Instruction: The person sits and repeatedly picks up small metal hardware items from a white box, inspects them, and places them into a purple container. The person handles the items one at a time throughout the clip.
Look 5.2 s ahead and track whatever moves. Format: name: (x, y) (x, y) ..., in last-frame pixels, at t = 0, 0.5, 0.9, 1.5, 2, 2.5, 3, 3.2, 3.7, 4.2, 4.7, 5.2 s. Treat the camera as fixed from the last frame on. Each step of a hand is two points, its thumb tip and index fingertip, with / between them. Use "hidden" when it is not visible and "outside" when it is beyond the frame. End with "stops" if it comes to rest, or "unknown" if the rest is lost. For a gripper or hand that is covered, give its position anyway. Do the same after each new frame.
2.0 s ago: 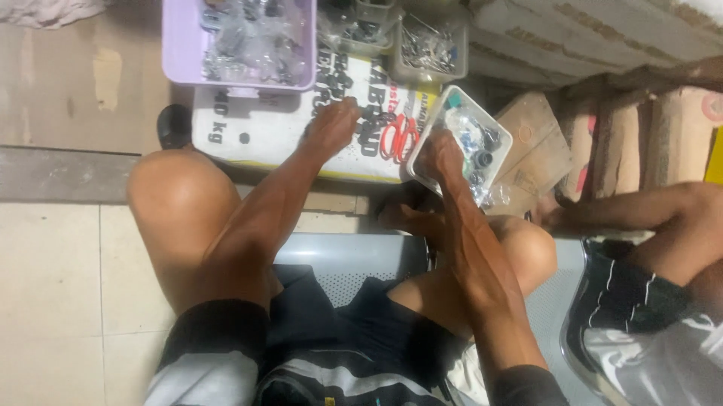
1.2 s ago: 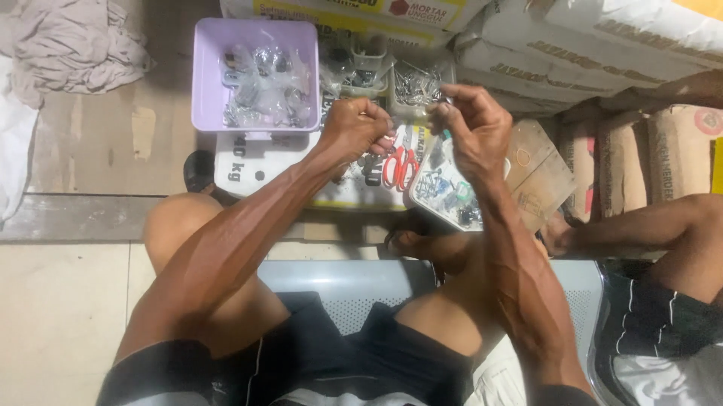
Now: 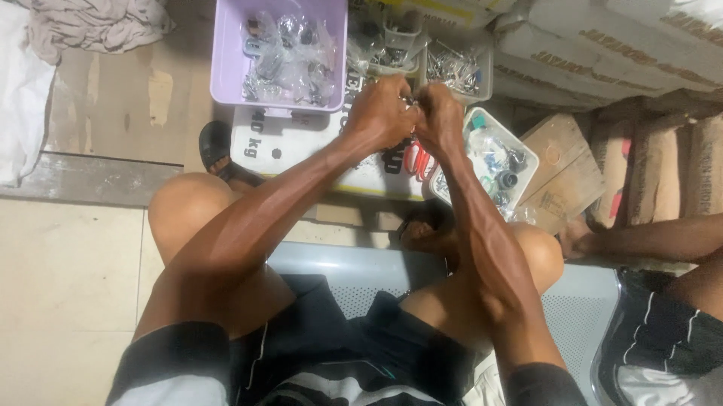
small metal hardware piece: hidden hidden hidden hidden (435, 137) (414, 127) (411, 119) (412, 117) (413, 102) hidden hidden hidden
left hand: (409, 117)/(410, 109) (394, 115)/(392, 111) (382, 108)/(386, 107) (375, 127)/(372, 135) (374, 128)/(372, 136) (392, 125)/(396, 118) (404, 123)/(408, 117) (412, 122)/(417, 119) (411, 102)/(412, 101) (378, 124)/(382, 119) (376, 122)/(378, 124) (377, 121)/(380, 126)
right hand: (418, 102)/(418, 105) (482, 137)/(469, 138) (451, 169)/(455, 171) (455, 133)/(454, 133) (433, 140)/(430, 141) (414, 132)/(411, 139) (411, 128)/(408, 134) (413, 123)/(409, 124) (417, 107)/(415, 100) (414, 140)/(412, 134) (466, 164)/(477, 158) (467, 156)/(469, 162)

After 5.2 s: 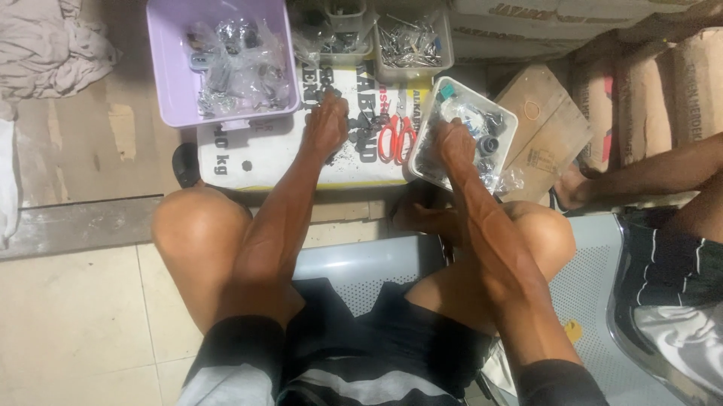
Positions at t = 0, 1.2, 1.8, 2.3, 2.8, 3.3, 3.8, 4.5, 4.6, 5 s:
small metal hardware piece: hidden (414, 108) (374, 104) (371, 100) (366, 94) (365, 105) hidden hidden hidden hidden
left hand: (338, 114)/(342, 119) (338, 124)/(349, 127) (365, 104)/(365, 98) (358, 101)/(365, 97) (361, 87)/(362, 90) (359, 106)/(363, 105) (346, 127)/(351, 132) (356, 111)/(359, 108) (362, 109)/(364, 103) (356, 82)/(355, 83)
right hand: (441, 131)/(445, 136) (416, 111)/(413, 116) (376, 110)/(377, 115) (375, 109)/(372, 114) (373, 96)/(371, 91) (369, 109)/(369, 105) (441, 107)/(438, 107) (438, 137)/(437, 137) (438, 124)/(436, 123) (412, 93)/(411, 90)

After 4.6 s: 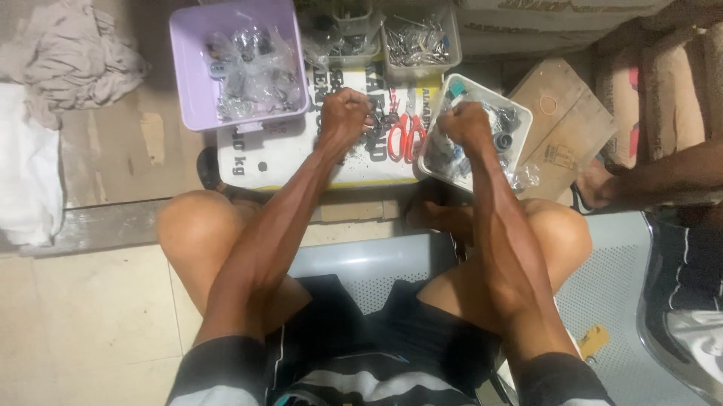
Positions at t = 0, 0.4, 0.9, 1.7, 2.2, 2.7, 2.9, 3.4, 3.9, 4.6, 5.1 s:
small metal hardware piece: hidden (404, 80) (384, 78) (371, 93) hidden hidden hidden hidden hidden hidden hidden
left hand: (366, 107)/(367, 101) (353, 78)/(352, 79) (357, 75)/(355, 74) (364, 88)/(370, 92) (342, 110)/(336, 113) (342, 111)/(338, 112) (345, 100)/(336, 107) (353, 103)/(351, 104) (351, 103)/(356, 95) (360, 106)/(359, 104) (355, 111)/(356, 105)
right hand: (445, 120)/(444, 119) (405, 85)/(405, 83) (385, 79)/(383, 78) (379, 90)/(384, 97) (386, 115)/(381, 109) (343, 125)/(343, 130) (358, 109)/(346, 110) (440, 124)/(438, 135) (439, 146)/(430, 141) (369, 92)/(369, 87) (372, 98)/(364, 95)

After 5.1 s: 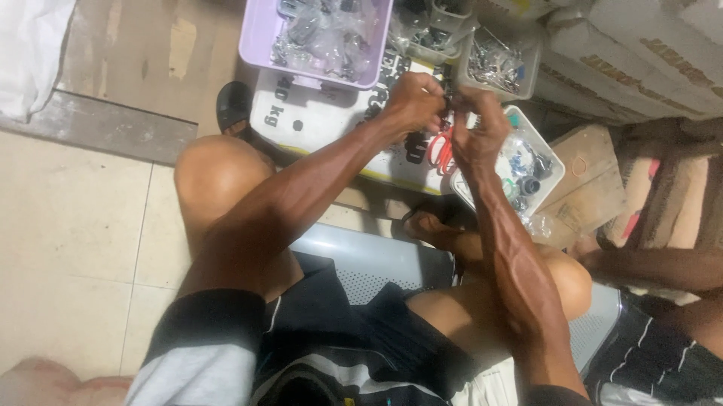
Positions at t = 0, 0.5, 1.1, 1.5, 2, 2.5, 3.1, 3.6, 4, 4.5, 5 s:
small metal hardware piece: (450, 103) (438, 83) hidden hidden hidden hidden hidden hidden hidden hidden hidden
small metal hardware piece: hidden hidden hidden hidden hidden hidden hidden (482, 101) (456, 105) (443, 98) hidden
left hand: (438, 105)/(442, 100) (431, 79)/(436, 80) (417, 105)/(419, 112) (415, 99)/(415, 99) (438, 92)/(436, 98) (453, 93)/(447, 93) (439, 94)/(441, 94) (445, 90)/(444, 93) (446, 86)/(445, 89) (433, 101)/(443, 92) (403, 115)/(404, 116)
right hand: (464, 99)/(459, 94) (441, 82)/(441, 80) (412, 115)/(416, 107) (434, 108)/(420, 118) (454, 106)/(449, 101) (462, 177)/(468, 172) (492, 167)/(486, 171) (485, 95)/(490, 98) (463, 103)/(467, 111) (452, 97)/(466, 103) (415, 137)/(412, 137)

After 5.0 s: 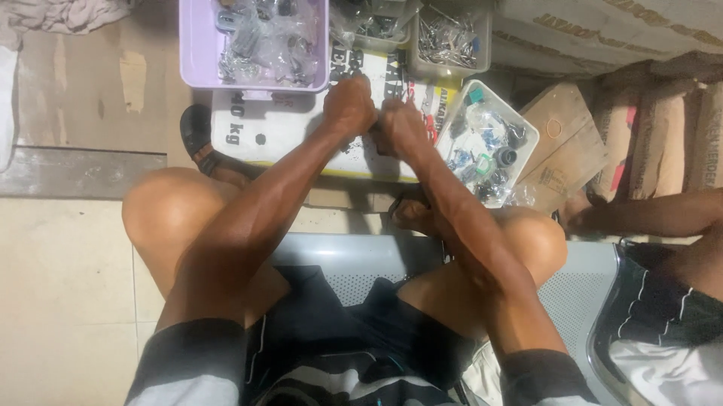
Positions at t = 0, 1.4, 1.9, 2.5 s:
small metal hardware piece: hidden hidden (407, 101) (425, 88)
left hand: (363, 104)/(364, 104) (393, 78)/(394, 80) (395, 78)/(394, 79) (399, 76)/(397, 78)
right hand: (382, 124)/(379, 123) (472, 130)/(466, 129) (417, 106)/(413, 108) (427, 84)/(425, 89)

